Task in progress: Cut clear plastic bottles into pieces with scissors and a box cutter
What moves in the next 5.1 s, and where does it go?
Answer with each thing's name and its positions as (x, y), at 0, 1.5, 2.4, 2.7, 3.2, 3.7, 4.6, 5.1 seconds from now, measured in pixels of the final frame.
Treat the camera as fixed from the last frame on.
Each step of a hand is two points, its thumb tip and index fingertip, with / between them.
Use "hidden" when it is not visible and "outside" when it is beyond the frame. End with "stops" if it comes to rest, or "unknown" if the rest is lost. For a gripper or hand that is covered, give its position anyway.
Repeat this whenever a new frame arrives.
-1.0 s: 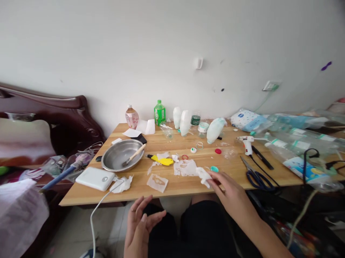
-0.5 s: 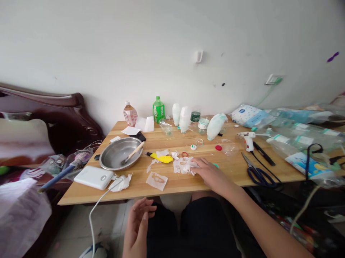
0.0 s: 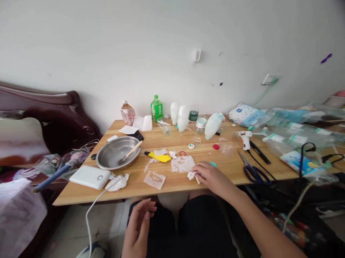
large crumpled white tissue: (192, 176) hidden hidden hidden hidden (219, 157) stops
left hand: (147, 208)/(150, 201) (145, 206)/(142, 197) (144, 205)/(141, 197) (145, 205)/(142, 196) (147, 205)/(144, 195) (145, 205)/(141, 196) (151, 206)/(146, 197) unknown
right hand: (197, 173)/(192, 174) (208, 160)/(208, 159) (211, 162)/(207, 156) (207, 164)/(202, 157) (209, 165)/(204, 157) (210, 158)/(205, 151) (208, 165)/(204, 160) (213, 164)/(206, 161)

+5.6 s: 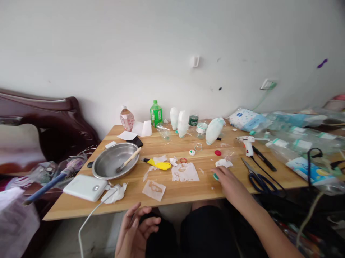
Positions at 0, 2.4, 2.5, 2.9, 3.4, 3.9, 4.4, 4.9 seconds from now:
right hand: (226, 182)/(210, 173) (152, 134)/(152, 131) (159, 142)/(157, 138) (177, 204)/(168, 194) (166, 189)/(161, 185) (166, 193)/(162, 191) (164, 195)/(163, 192) (163, 206)/(160, 203)

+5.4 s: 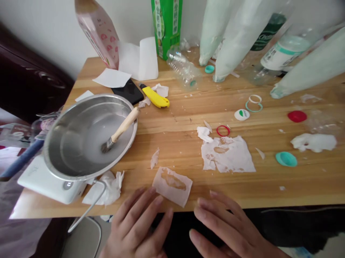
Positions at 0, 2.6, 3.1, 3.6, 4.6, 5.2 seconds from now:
small white tissue wad: (204, 133) (204, 133) (204, 133) (202, 133) (199, 133) (180, 95)
small wet tissue scrap: (208, 125) (208, 125) (187, 120) (168, 116) (167, 124) (167, 124)
right hand: (208, 234)/(192, 235) (255, 151)/(238, 138) (220, 116)/(208, 110) (170, 119)/(163, 120) (204, 132)/(199, 131) (191, 94)/(176, 95)

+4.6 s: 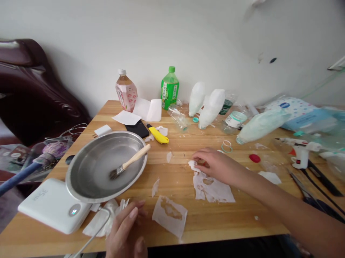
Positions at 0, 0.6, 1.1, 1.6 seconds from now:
small white tissue wad: (193, 166) (180, 136) (179, 136) hidden
right hand: (197, 164)/(193, 164) (187, 137)/(177, 136) (172, 155)/(168, 158) (170, 154)/(162, 154)

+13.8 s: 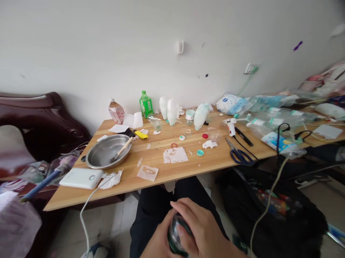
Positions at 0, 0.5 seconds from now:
clear bottle with dark green label: (179, 234) (163, 209)
left hand: (195, 257)/(184, 207) (165, 218)/(156, 186)
right hand: (180, 230)/(170, 206) (179, 225)/(168, 198)

